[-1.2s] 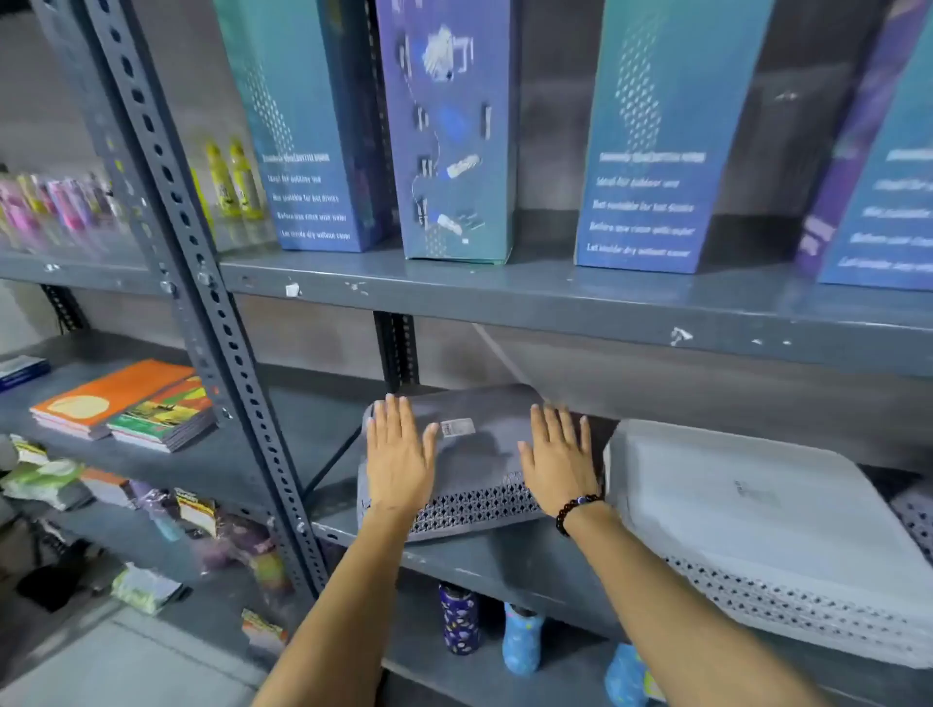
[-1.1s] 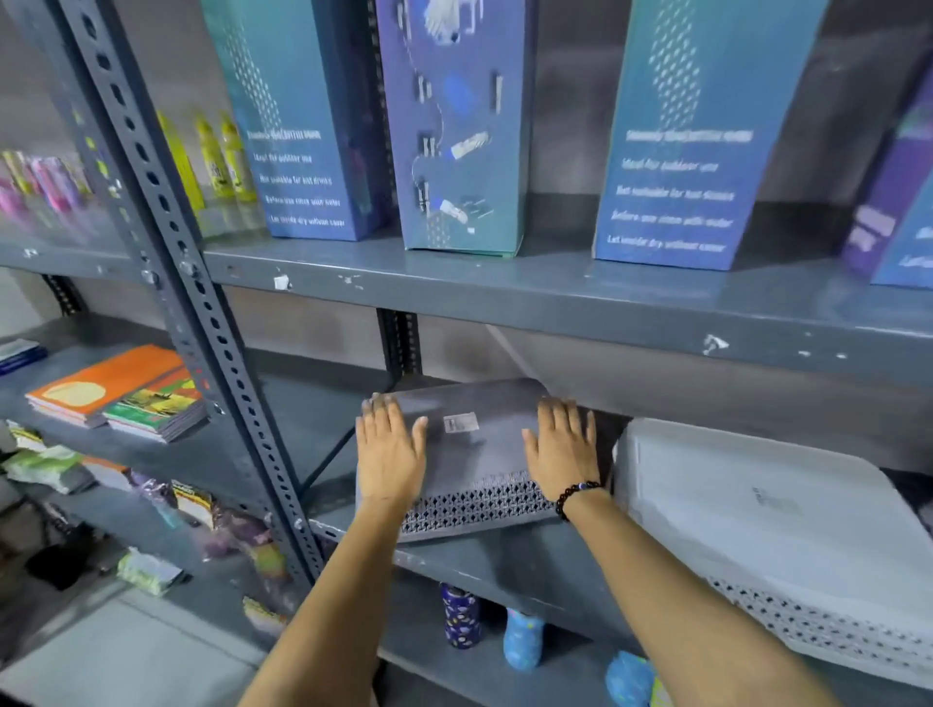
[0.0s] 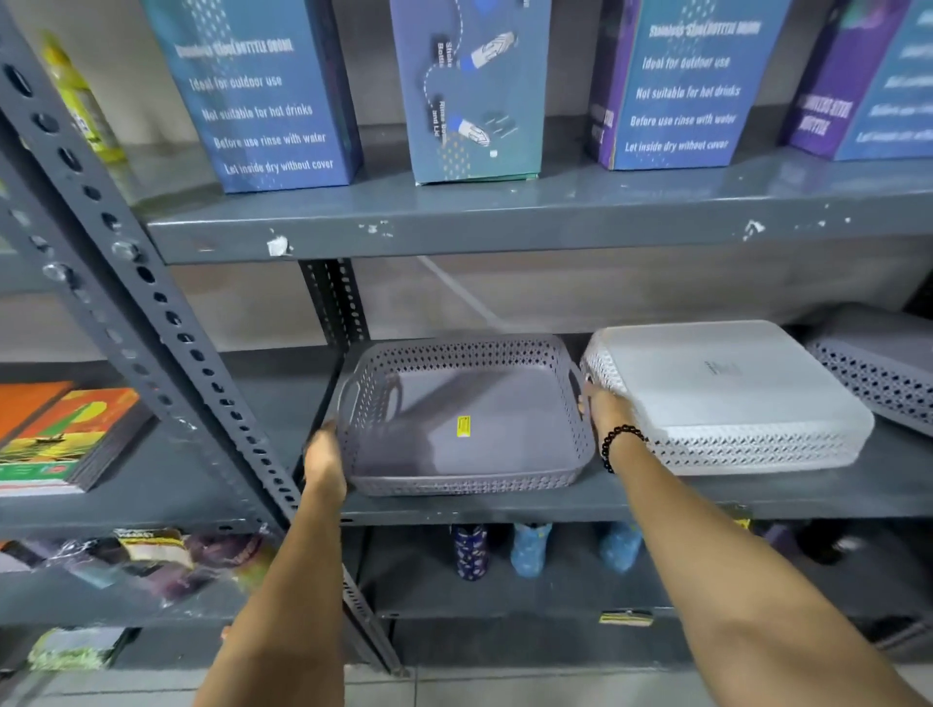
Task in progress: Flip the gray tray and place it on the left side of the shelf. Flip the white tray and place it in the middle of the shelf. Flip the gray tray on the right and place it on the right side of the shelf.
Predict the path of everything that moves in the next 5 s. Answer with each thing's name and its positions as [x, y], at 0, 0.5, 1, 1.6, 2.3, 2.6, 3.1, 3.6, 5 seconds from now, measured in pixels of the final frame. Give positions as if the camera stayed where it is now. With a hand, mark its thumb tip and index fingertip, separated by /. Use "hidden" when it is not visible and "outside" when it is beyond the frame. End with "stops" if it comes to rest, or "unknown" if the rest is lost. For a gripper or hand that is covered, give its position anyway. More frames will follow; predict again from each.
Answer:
gray perforated plastic tray: [462, 415] [463, 417] [417, 417] stops
white perforated plastic tray: [725, 394] [725, 394] [719, 397] [708, 371] [734, 403] [725, 405] [739, 405] stops
gray perforated plastic tray: [882, 364] [882, 364] [882, 364] [882, 364] [882, 364] [882, 364] outside outside outside
right hand: [580, 383]/[578, 399] [593, 383]/[580, 404] [753, 357]/[757, 350] [836, 322]/[817, 349] [839, 389]/[829, 388] [836, 399]/[811, 390] [929, 377]/[905, 376] outside outside

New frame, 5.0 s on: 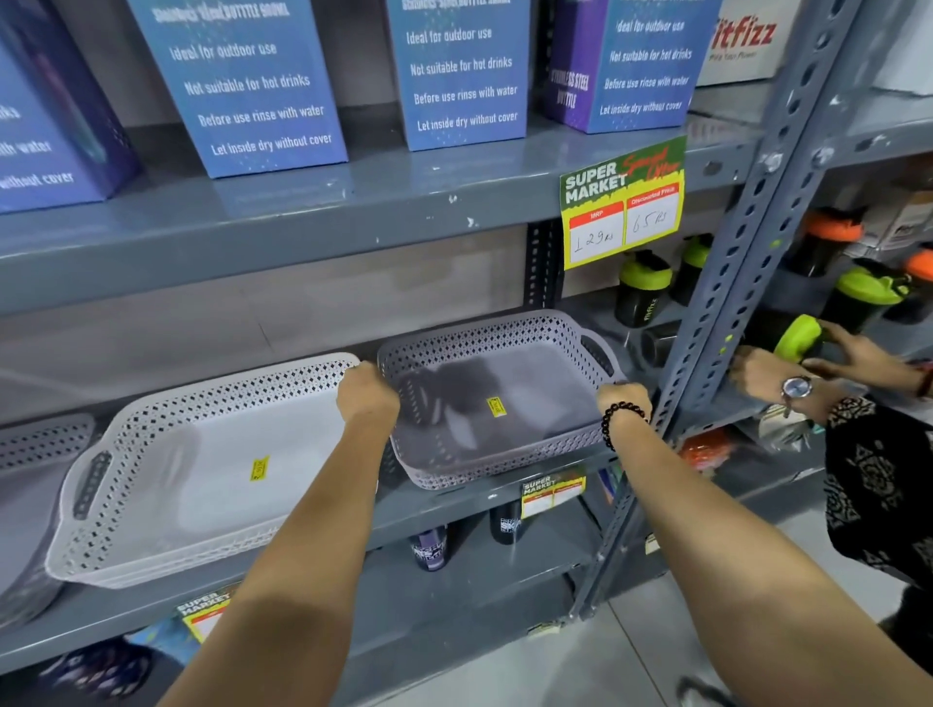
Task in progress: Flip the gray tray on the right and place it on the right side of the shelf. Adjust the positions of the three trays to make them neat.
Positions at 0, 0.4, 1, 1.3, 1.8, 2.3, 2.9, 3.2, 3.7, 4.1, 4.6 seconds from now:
white perforated plastic tray: [226, 466] [220, 468] [237, 465] [230, 466] [240, 443] [237, 454] [237, 471] stops
gray perforated plastic tray: [499, 396] [493, 396] [523, 386] stops
left hand: [372, 396]/[374, 391] [343, 370]/[338, 369] [79, 471]/[71, 469] [71, 481]/[65, 444] [84, 478]/[83, 424] [75, 496]/[79, 435] [65, 510]/[71, 450] [67, 510]/[74, 451] [66, 507]/[72, 452] stops
right hand: [608, 394]/[613, 400] [582, 387]/[625, 367] [356, 399]/[383, 376] [374, 415]/[373, 373] [381, 406]/[372, 360] [381, 416]/[369, 369] [389, 430]/[375, 379] stops

